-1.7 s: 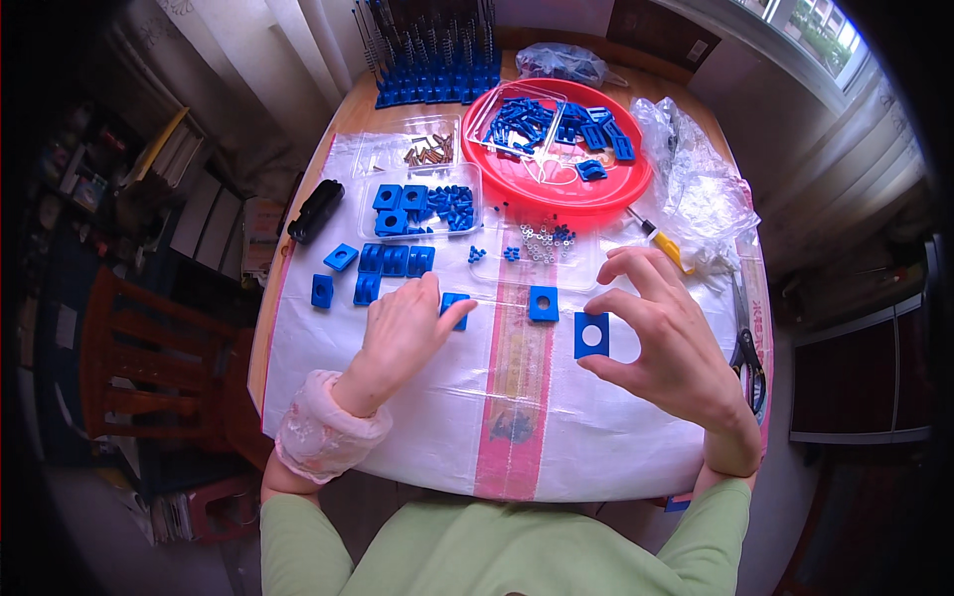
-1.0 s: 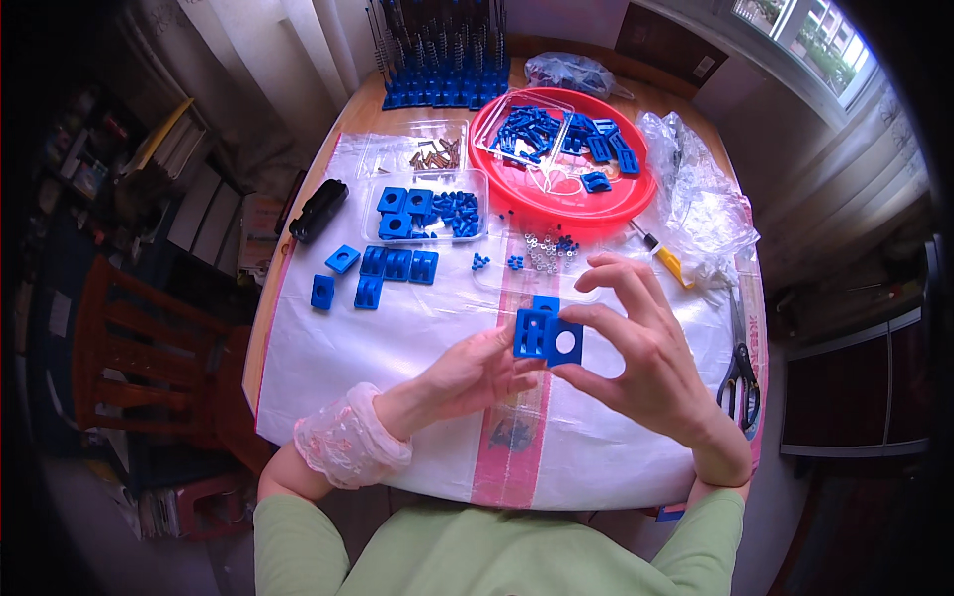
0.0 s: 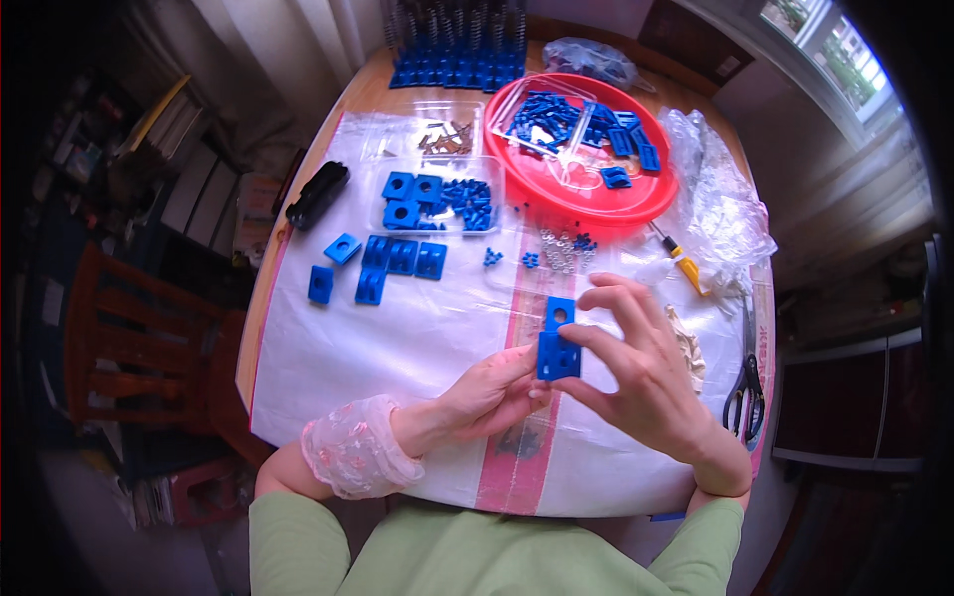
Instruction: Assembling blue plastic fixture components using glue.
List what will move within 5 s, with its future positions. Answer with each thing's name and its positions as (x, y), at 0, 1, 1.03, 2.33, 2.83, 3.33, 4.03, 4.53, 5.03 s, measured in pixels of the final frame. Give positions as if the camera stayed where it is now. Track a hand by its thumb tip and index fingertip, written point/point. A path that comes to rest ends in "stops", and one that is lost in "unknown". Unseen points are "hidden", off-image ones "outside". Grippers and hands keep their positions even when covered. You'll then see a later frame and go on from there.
blue plastic plate with round hole: (562, 356) (633, 342) (633, 342) (613, 341) stops
blue plastic slotted base: (546, 358) (560, 325) (557, 324) stops
left hand: (539, 342)/(569, 345) (536, 321)/(560, 328) (534, 318)/(559, 325) (531, 320)/(551, 328) (530, 320)/(550, 328) (529, 319)/(551, 327) (528, 320)/(562, 318) (527, 318)/(549, 327) (528, 320)/(561, 317)
right hand: (574, 381)/(580, 336) (641, 364)/(646, 324) (640, 364)/(645, 325) (621, 365)/(625, 328) stops

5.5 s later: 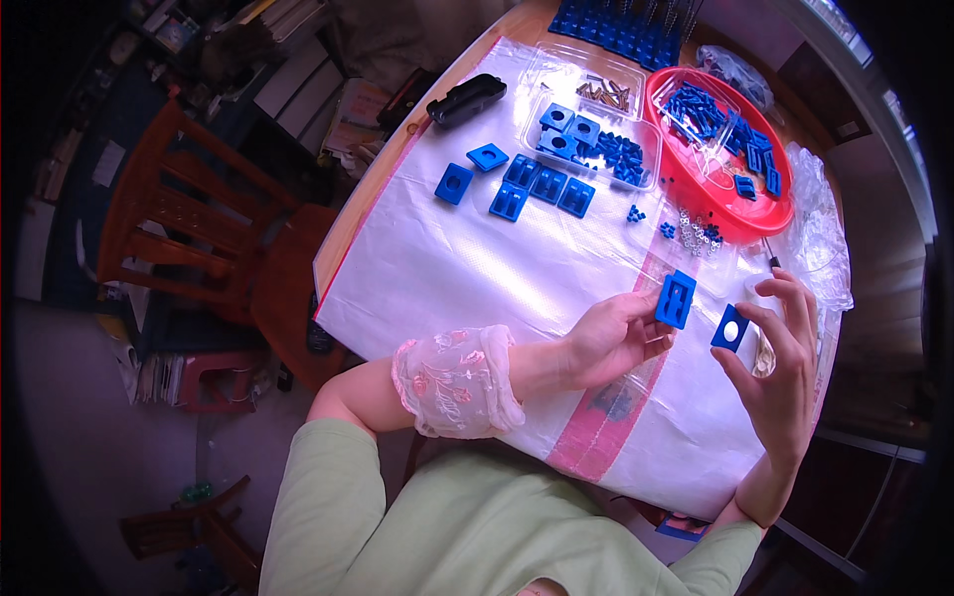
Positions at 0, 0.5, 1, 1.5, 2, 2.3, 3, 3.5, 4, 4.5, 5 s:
blue plastic plate with round hole: (730, 329) (730, 330) (713, 331) (689, 326) (685, 325) stops
blue plastic slotted base: (674, 302) (673, 301) (673, 310) (668, 320) (667, 322) (664, 324) (663, 324) (663, 324) (663, 324) hidden hidden
left hand: (656, 285)/(674, 296) (654, 285)/(681, 290) (659, 291)/(685, 302) (661, 299)/(687, 311) (664, 302)/(688, 314) (663, 306)/(685, 314) (664, 317)/(687, 314) (664, 316)/(687, 315) (665, 312)/(688, 315) stops
right hand: (728, 355)/(749, 317) (727, 355)/(747, 320) (712, 357)/(731, 315) (688, 355)/(706, 312) (688, 353)/(703, 310) unknown

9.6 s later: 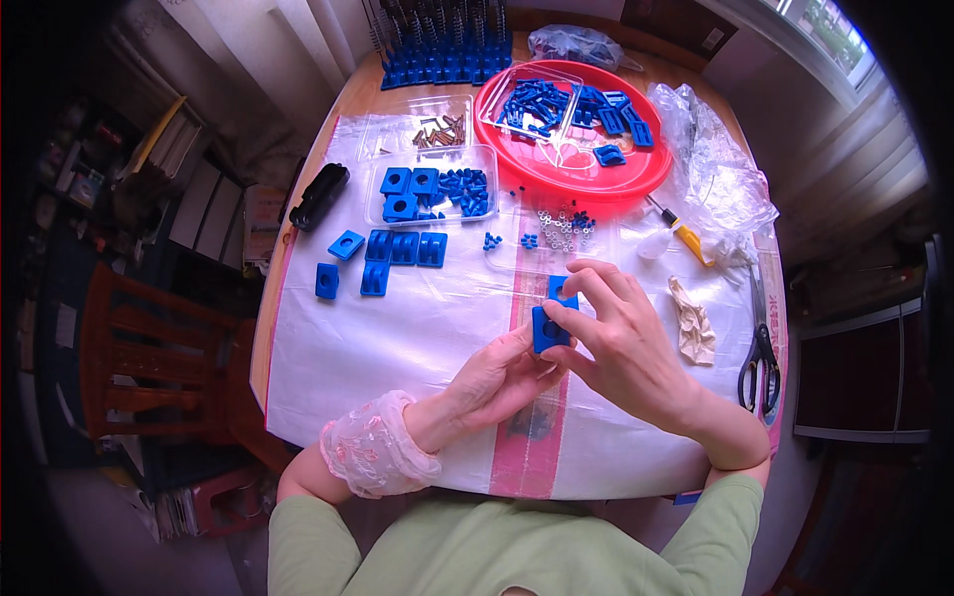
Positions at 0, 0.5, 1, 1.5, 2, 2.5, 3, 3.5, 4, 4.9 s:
blue plastic plate with round hole: (552, 328) (551, 329) (547, 324) (547, 322) (548, 322) (546, 319) (544, 321) (541, 311) (542, 295) (537, 306)
left hand: (532, 318)/(558, 319) (530, 324)/(557, 318) (528, 317)/(554, 316) (527, 314)/(553, 313) (528, 314)/(553, 315) (527, 310)/(555, 309) (526, 312)/(556, 315) (524, 304)/(551, 299) (522, 305)/(533, 278) (517, 299)/(543, 295)
right hand: (562, 353)/(557, 309) (560, 357)/(558, 311) (557, 350)/(553, 304) (556, 347)/(548, 301) (557, 348)/(549, 301) (554, 346)/(545, 298) (552, 344)/(539, 298) (550, 337)/(540, 280) (545, 316)/(553, 280) (552, 322)/(547, 285)

